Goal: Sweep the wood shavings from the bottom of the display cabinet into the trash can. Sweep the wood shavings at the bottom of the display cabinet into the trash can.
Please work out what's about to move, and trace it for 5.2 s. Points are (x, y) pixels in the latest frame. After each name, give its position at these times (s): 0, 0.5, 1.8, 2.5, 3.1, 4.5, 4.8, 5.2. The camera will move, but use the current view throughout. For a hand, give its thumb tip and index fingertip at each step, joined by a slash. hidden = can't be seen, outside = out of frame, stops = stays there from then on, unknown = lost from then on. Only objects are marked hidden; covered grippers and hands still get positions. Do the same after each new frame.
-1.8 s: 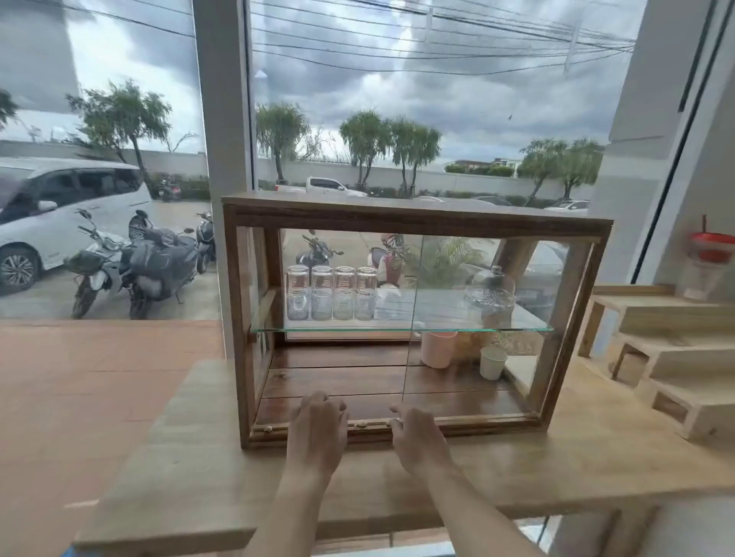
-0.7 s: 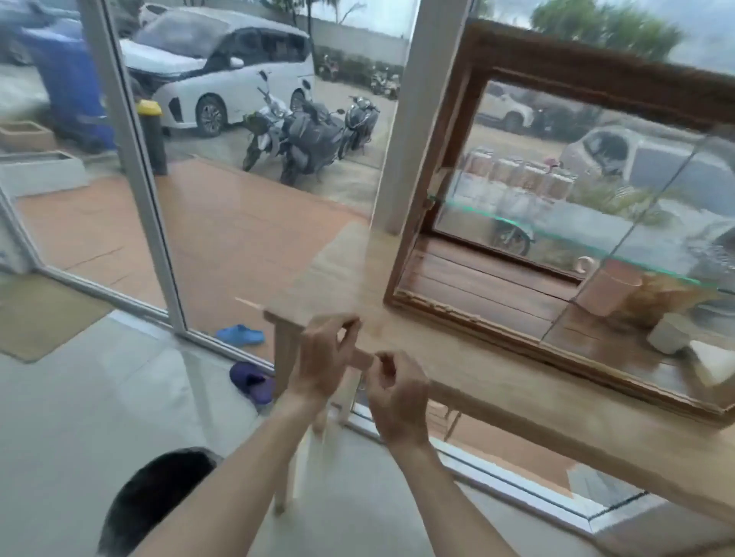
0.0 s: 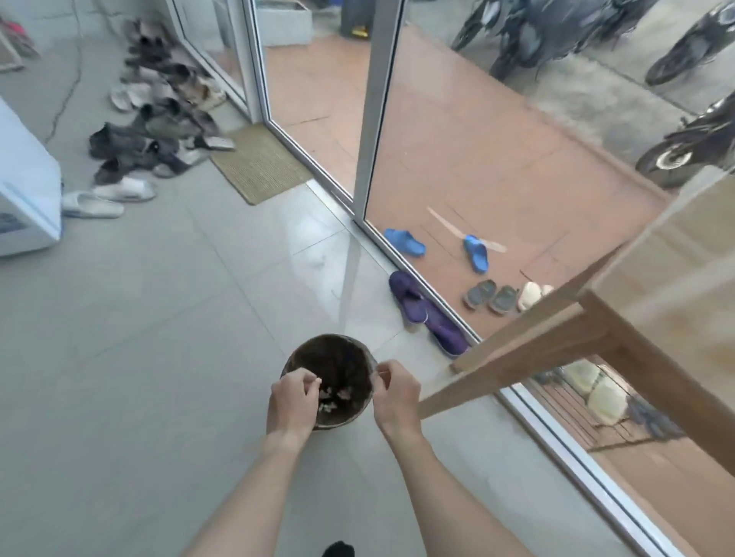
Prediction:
pinch of wood shavings: hidden hidden hidden (649, 323) (308, 356) hidden hidden hidden
pinch of wood shavings: hidden hidden outside outside (381, 359) hidden hidden hidden
left hand: (317, 381)/(321, 385) (311, 359)/(322, 365) outside (689, 342)/(702, 347) (309, 357)/(313, 359) outside outside outside
right hand: (379, 375)/(375, 371) (396, 375)/(387, 374) outside outside (389, 365)/(373, 352) outside outside outside

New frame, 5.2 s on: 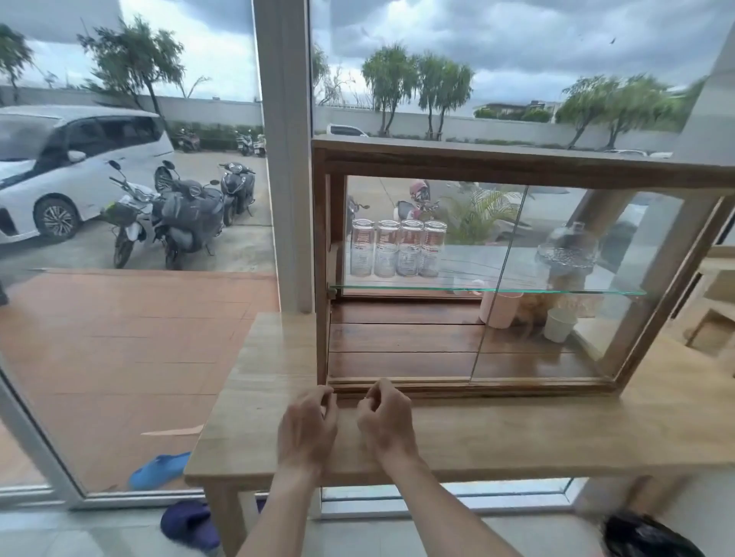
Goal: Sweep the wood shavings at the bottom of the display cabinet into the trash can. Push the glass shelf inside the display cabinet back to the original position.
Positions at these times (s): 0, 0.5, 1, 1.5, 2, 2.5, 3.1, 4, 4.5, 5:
sliding glass cabinet door: (574, 288) (574, 288) (574, 288) (574, 288) (574, 288) (574, 288) (568, 292) (521, 287) (455, 287) (409, 287)
pinch of wood shavings: (327, 396) outside outside hidden hidden hidden hidden hidden hidden hidden
pinch of wood shavings: (373, 395) (125, 501) outside hidden hidden hidden hidden hidden hidden hidden
left hand: (331, 395)/(335, 394) outside/(35, 553) outside outside (187, 542)/(196, 528) (413, 391)/(419, 387) (442, 432)/(407, 401) (440, 425)/(415, 397) (442, 425)/(415, 396) (446, 426)/(415, 395)
right hand: (370, 400)/(366, 408) (129, 501)/(125, 507) outside outside (291, 482)/(278, 502) (561, 350)/(551, 368) (672, 299)/(656, 299) (547, 306)/(597, 286) (485, 307)/(538, 284) (446, 309)/(502, 284)

